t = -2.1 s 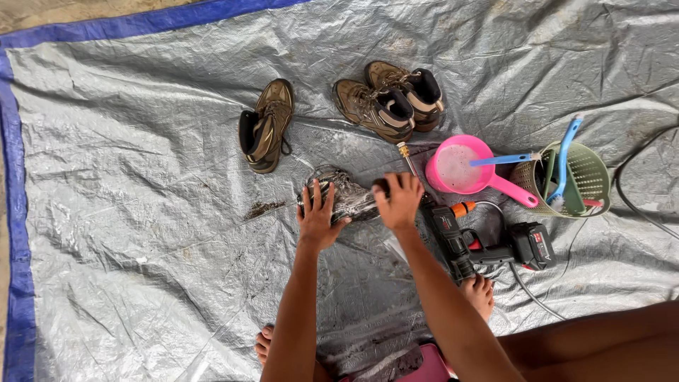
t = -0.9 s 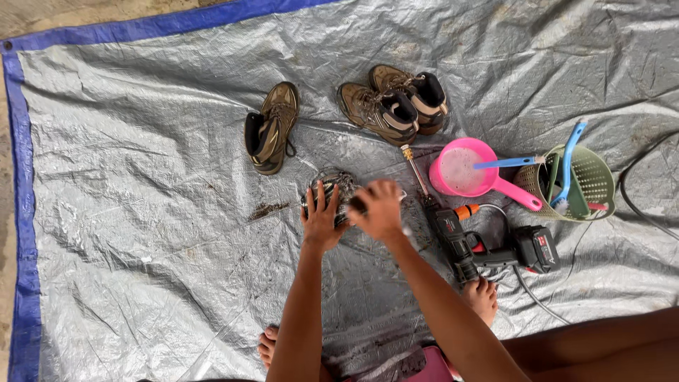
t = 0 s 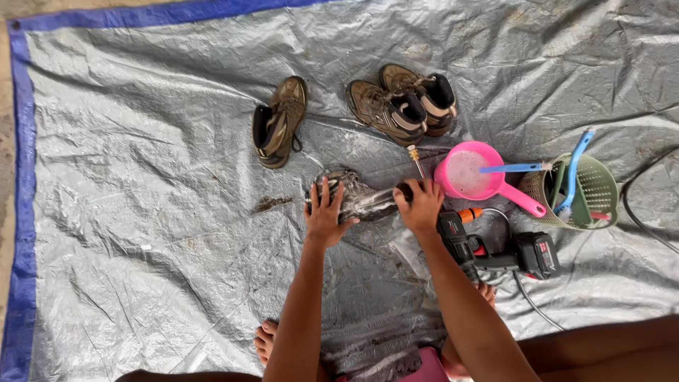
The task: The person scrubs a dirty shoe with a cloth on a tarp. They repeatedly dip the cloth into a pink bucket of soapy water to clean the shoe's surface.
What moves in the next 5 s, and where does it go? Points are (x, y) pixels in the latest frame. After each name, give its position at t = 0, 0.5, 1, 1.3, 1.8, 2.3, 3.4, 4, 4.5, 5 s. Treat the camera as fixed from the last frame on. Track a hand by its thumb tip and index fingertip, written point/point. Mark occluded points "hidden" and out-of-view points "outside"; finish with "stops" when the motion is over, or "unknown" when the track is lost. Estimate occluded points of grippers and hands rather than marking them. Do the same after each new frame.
small dark brown scrub brush: (408, 191) (398, 189) (392, 192) (359, 206) (363, 201) (368, 198) (368, 194) (375, 193) (386, 189) (393, 187)
right hand: (394, 191)/(406, 183) (385, 191)/(397, 181) (377, 194)/(386, 183) (345, 209)/(350, 196) (350, 202)/(355, 190) (354, 201)/(358, 185) (356, 199)/(357, 185) (361, 197)/(365, 182) (373, 189)/(378, 176) (380, 185)/(387, 175)

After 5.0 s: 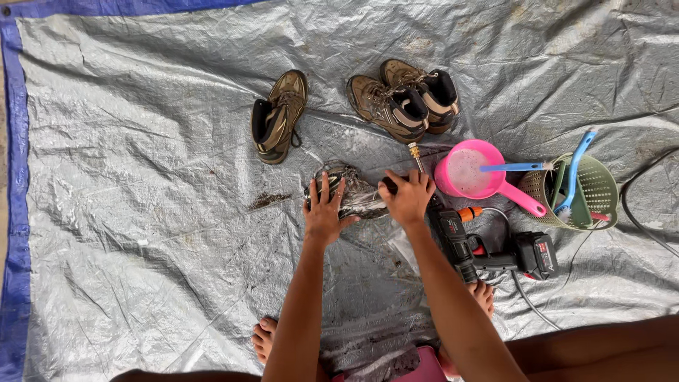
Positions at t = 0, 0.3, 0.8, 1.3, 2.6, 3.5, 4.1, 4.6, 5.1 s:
small dark brown scrub brush: (394, 186) (357, 201) (352, 200) (351, 198) (378, 187) (344, 190) stops
left hand: (361, 217)/(344, 179) (355, 217)/(343, 180) (353, 217)/(343, 179) (356, 217)/(342, 180) (362, 217)/(341, 178) (364, 222)/(320, 183) stops
right hand: (381, 183)/(388, 173) (343, 204)/(345, 189) (339, 207)/(339, 190) (341, 202)/(343, 184) (365, 189)/(367, 174) (341, 196)/(339, 178) (335, 200)/(334, 180) stops

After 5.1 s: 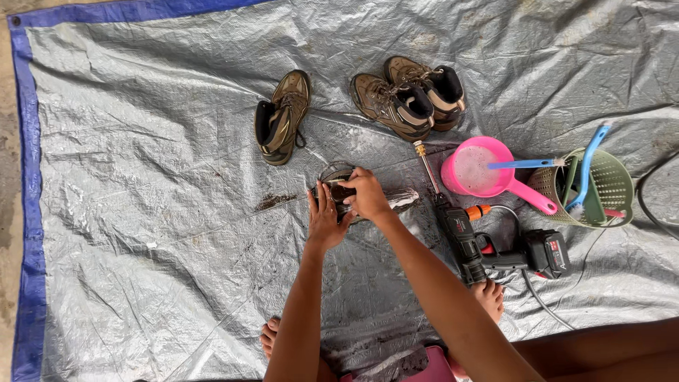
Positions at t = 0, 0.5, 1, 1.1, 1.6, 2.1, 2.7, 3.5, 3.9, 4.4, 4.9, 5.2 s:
small dark brown scrub brush: (344, 192) (341, 192) (336, 183) (352, 179) (338, 179) (344, 177) (348, 189) (345, 192) (347, 198) (345, 197) (348, 195) (338, 175)
right hand: (340, 199)/(337, 181) (340, 203)/(335, 193) (332, 192)/(332, 174) (348, 190)/(346, 173) (333, 186)/(335, 169) (338, 182)/(340, 164) (347, 200)/(338, 179) (339, 195)/(338, 183) (345, 207)/(345, 182) (346, 210)/(340, 195) (346, 207)/(340, 190) (331, 184)/(332, 169)

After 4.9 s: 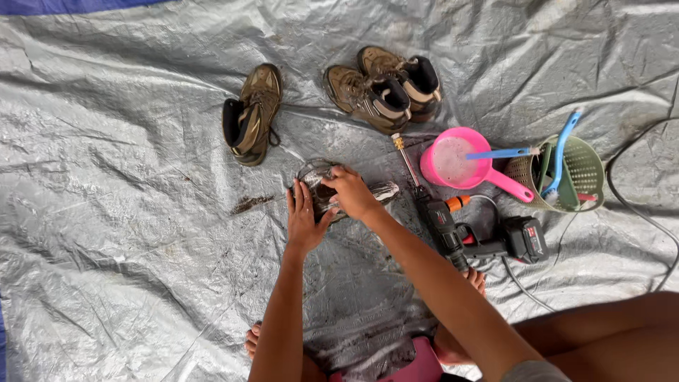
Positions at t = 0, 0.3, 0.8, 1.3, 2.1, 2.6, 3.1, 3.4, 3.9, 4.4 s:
small dark brown scrub brush: (327, 190) (315, 170) (315, 174) (313, 177) (322, 191) (318, 183) (318, 179) (318, 190) (318, 184) (318, 176)
right hand: (326, 203)/(318, 186) (308, 180)/(308, 165) (310, 184)/(309, 171) (309, 185)/(307, 172) (326, 208)/(316, 190) (318, 187)/(311, 167) (324, 186)/(314, 167) (321, 195)/(315, 172) (319, 186)/(314, 164) (321, 184)/(317, 161)

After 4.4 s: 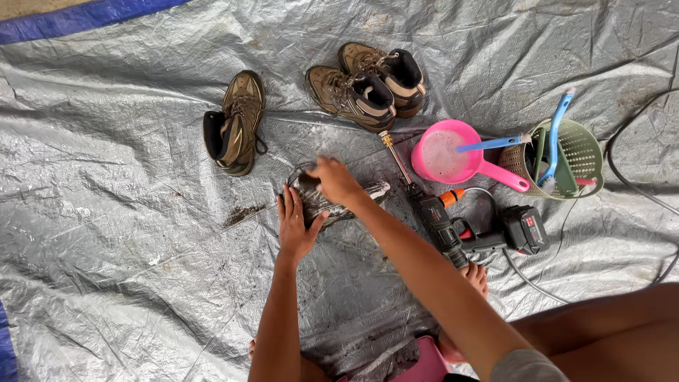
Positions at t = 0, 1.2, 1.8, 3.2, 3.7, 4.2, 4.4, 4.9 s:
small dark brown scrub brush: (310, 180) (313, 188) (316, 183) (349, 180) (345, 180) (336, 177) (341, 188) (346, 188)
wet soapy shoe: (329, 204) (330, 204) (330, 201) (350, 198) stops
left hand: (328, 214)/(293, 187) (329, 213)/(294, 186) (330, 215)/(295, 188) (358, 221)/(326, 173) (359, 213)/(327, 178) stops
right hand: (313, 188)/(307, 165) (313, 189)/(307, 168) (318, 187)/(311, 171) (348, 192)/(345, 171) (342, 187)/(336, 165) (333, 182)/(332, 157) (339, 190)/(337, 167) (342, 189)/(341, 169)

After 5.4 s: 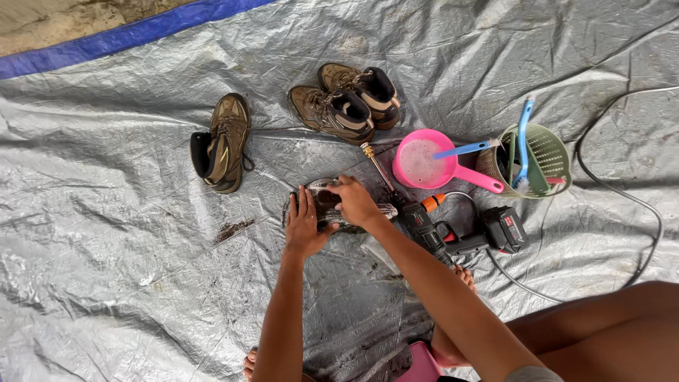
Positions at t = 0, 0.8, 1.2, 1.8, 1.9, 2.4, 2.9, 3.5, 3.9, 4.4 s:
small dark brown scrub brush: (330, 197) (322, 185) (320, 182) (323, 189) (328, 199) (328, 201) (332, 200) (334, 193) (334, 194) (330, 200)

